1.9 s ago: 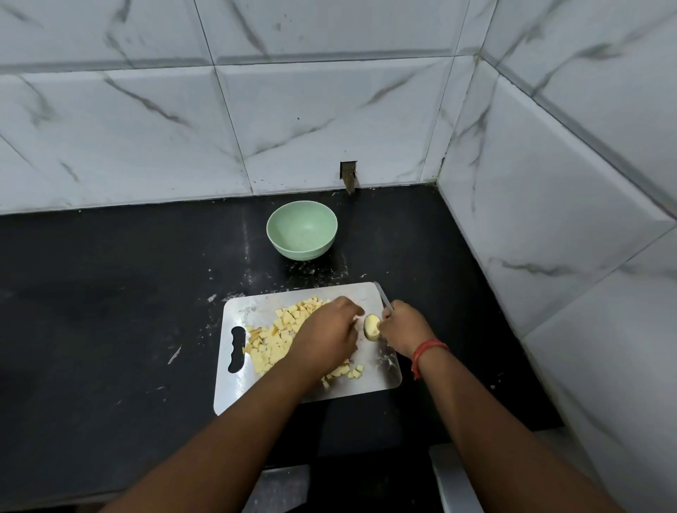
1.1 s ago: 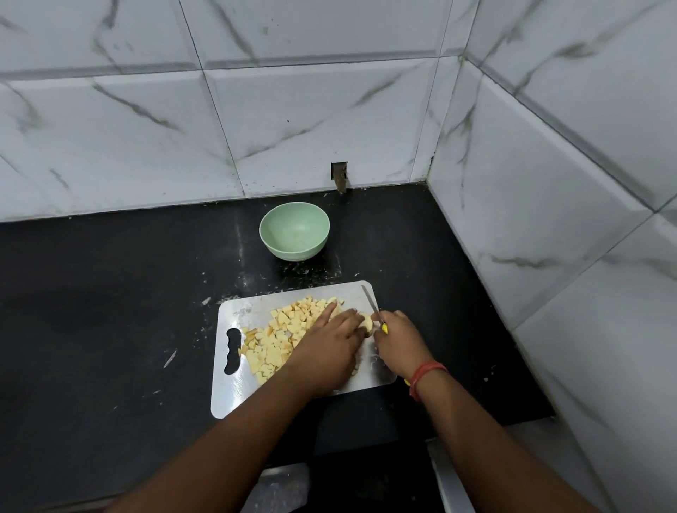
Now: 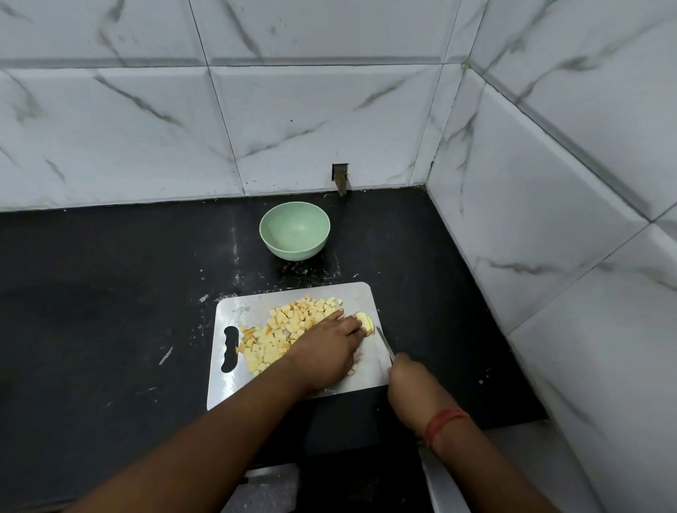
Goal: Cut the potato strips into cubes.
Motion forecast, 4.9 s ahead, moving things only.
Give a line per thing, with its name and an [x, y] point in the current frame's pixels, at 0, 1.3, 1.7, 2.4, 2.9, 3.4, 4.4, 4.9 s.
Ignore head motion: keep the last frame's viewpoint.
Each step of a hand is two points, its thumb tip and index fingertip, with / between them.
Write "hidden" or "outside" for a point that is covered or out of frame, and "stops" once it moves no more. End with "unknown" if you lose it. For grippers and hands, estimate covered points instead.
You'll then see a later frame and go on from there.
yellow-handled knife: [388, 350] [369, 328] [369, 335] [374, 336] [365, 331] [365, 330] [378, 312] [360, 310]
left hand: [358, 343]/[368, 318] [357, 353]/[358, 328] stops
right hand: [397, 378]/[397, 371] [374, 356]/[377, 343] [371, 366]/[375, 352] [383, 365]/[384, 355] [364, 363]/[374, 344] [367, 351]/[373, 334] [376, 321]/[373, 313] [374, 326]/[354, 315]

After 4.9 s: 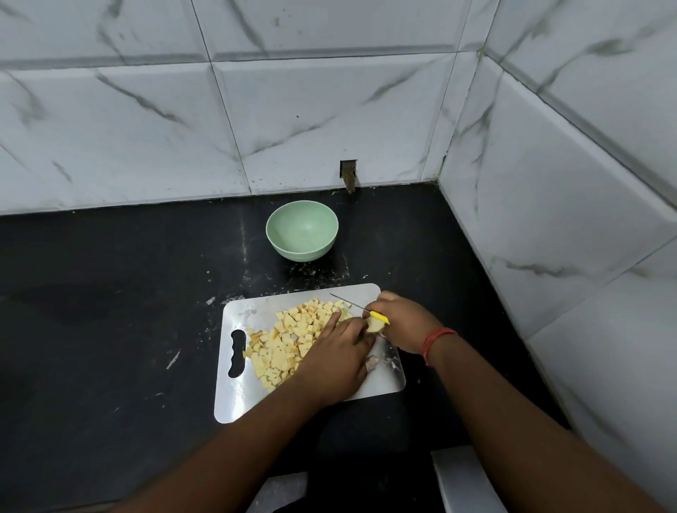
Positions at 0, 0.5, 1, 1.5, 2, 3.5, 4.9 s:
yellow-handled knife: [370, 313] [387, 311] [383, 311] [378, 314] [393, 321] [382, 344] [384, 354]
left hand: [375, 357]/[372, 330] [370, 352]/[371, 322] [371, 349]/[375, 322] [375, 350]/[375, 324] [376, 351]/[379, 320] [376, 357]/[371, 320] [364, 348]/[369, 319]
right hand: [384, 330]/[363, 317] [387, 332]/[381, 316] [387, 327]/[379, 315] [392, 329]/[379, 323] [399, 333]/[398, 328] [387, 378]/[392, 362] [389, 389]/[397, 378]

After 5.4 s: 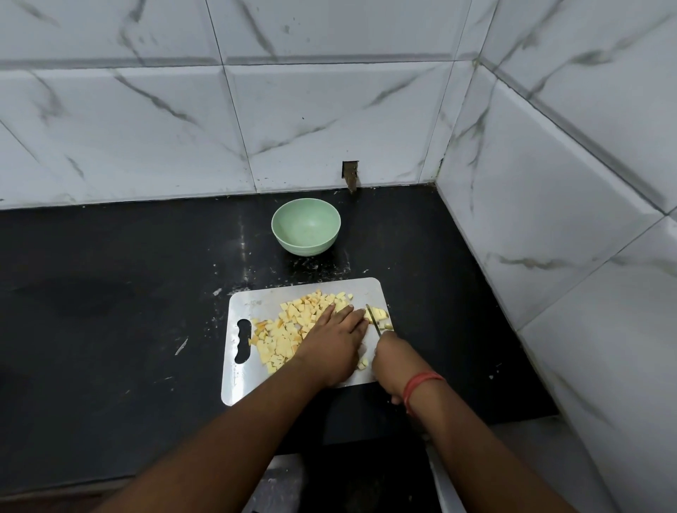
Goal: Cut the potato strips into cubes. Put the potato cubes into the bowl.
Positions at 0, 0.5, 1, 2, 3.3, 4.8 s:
yellow-handled knife: [374, 323] [371, 324] [376, 341] [421, 319] [400, 308] [400, 308]
bunch of potato cubes: [291, 328] [291, 328] [291, 328] [291, 328] [317, 335] [312, 312]
left hand: [362, 341]/[366, 312] [363, 340]/[366, 311] [363, 339]/[365, 314] [369, 330]/[365, 306] [318, 333]/[307, 295] [298, 265]/[294, 297]
right hand: [377, 354]/[381, 346] [372, 358]/[379, 343] [390, 379]/[391, 367] [417, 324]/[428, 314] [317, 324]/[325, 288] [320, 270]/[317, 280]

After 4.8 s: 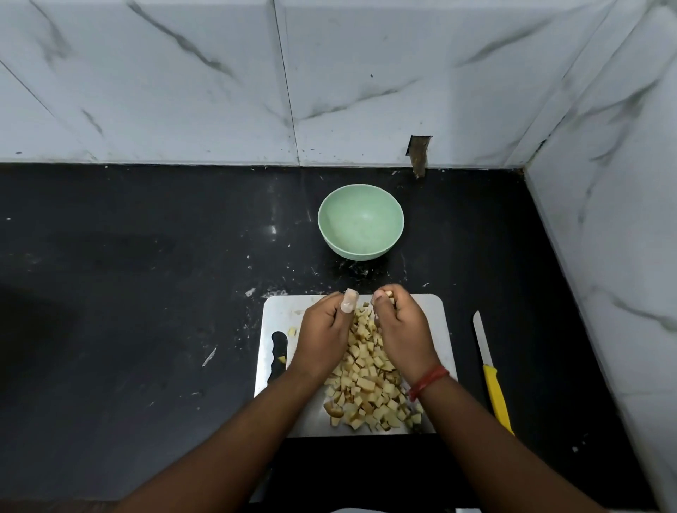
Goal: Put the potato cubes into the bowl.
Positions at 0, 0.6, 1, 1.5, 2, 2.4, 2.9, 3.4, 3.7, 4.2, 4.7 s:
bunch of potato cubes: [363, 344] [371, 209] [364, 361] [364, 361] [364, 361] [364, 361] [352, 398] [365, 379] [367, 373] [363, 352] [361, 340]
left hand: [352, 287]/[343, 324] [355, 169]/[364, 204] [353, 176]/[362, 195] [265, 253]/[287, 264] [229, 274]/[257, 285] [239, 288]/[264, 297] [318, 341]/[315, 323] [364, 424]/[367, 338] [363, 420]/[365, 332] [373, 375]/[354, 326] [366, 341]/[349, 336]
right hand: [377, 292]/[372, 303] [378, 184]/[373, 191] [368, 208]/[365, 219] [310, 312]/[304, 312] [280, 359]/[275, 350] [299, 344]/[285, 342] [333, 335]/[324, 324] [374, 413]/[372, 335] [378, 419]/[378, 335] [369, 365]/[364, 329] [374, 347]/[373, 329]

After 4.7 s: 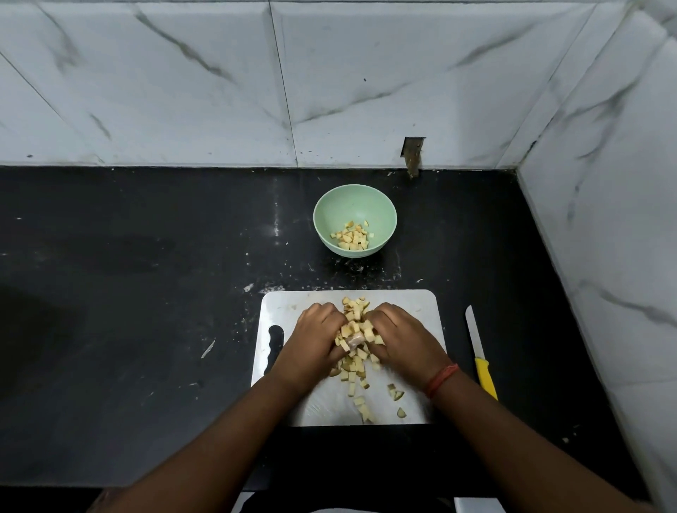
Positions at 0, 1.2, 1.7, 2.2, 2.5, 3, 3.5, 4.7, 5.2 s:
bunch of potato cubes: [355, 334] [350, 198] [355, 341] [355, 341] [355, 337] [346, 343] [359, 343] [353, 328] [355, 327]
left hand: [360, 334]/[344, 330] [352, 184]/[347, 199] [347, 175]/[357, 199] [321, 243]/[333, 244] [345, 333]/[340, 305] [343, 359]/[331, 311] [351, 376]/[338, 318] [358, 330]/[347, 329] [357, 313]/[351, 324]
right hand: [367, 340]/[367, 323] [356, 200]/[353, 202] [352, 191]/[353, 203] [379, 248]/[369, 251] [368, 334]/[366, 307] [349, 411]/[351, 340] [379, 396]/[393, 326] [366, 332]/[364, 323] [361, 324]/[365, 319]

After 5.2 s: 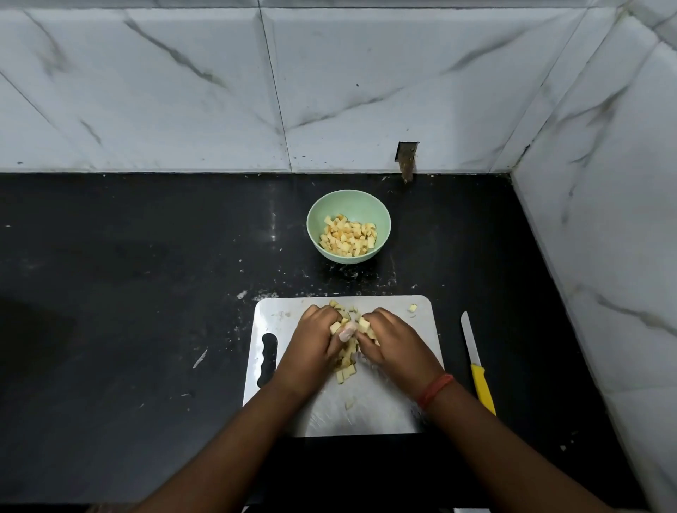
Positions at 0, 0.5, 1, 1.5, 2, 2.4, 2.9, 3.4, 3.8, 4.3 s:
bunch of potato cubes: [350, 333] [346, 212] [346, 347] [346, 347] [346, 347] [345, 337] [344, 341] [346, 341] [346, 330] [356, 323]
left hand: [351, 321]/[346, 332] [350, 182]/[338, 208] [349, 177]/[348, 201] [357, 198]/[362, 192] [345, 297]/[344, 281] [348, 361]/[336, 306] [352, 365]/[336, 307] [358, 347]/[341, 318] [343, 334]/[338, 338] [342, 292]/[337, 319]
right hand: [356, 331]/[360, 325] [349, 213]/[345, 213] [351, 199]/[347, 201] [365, 218]/[359, 218] [398, 292]/[392, 285] [360, 339]/[356, 308] [342, 369]/[349, 303] [348, 344]/[343, 327] [350, 334]/[354, 329] [361, 300]/[364, 310]

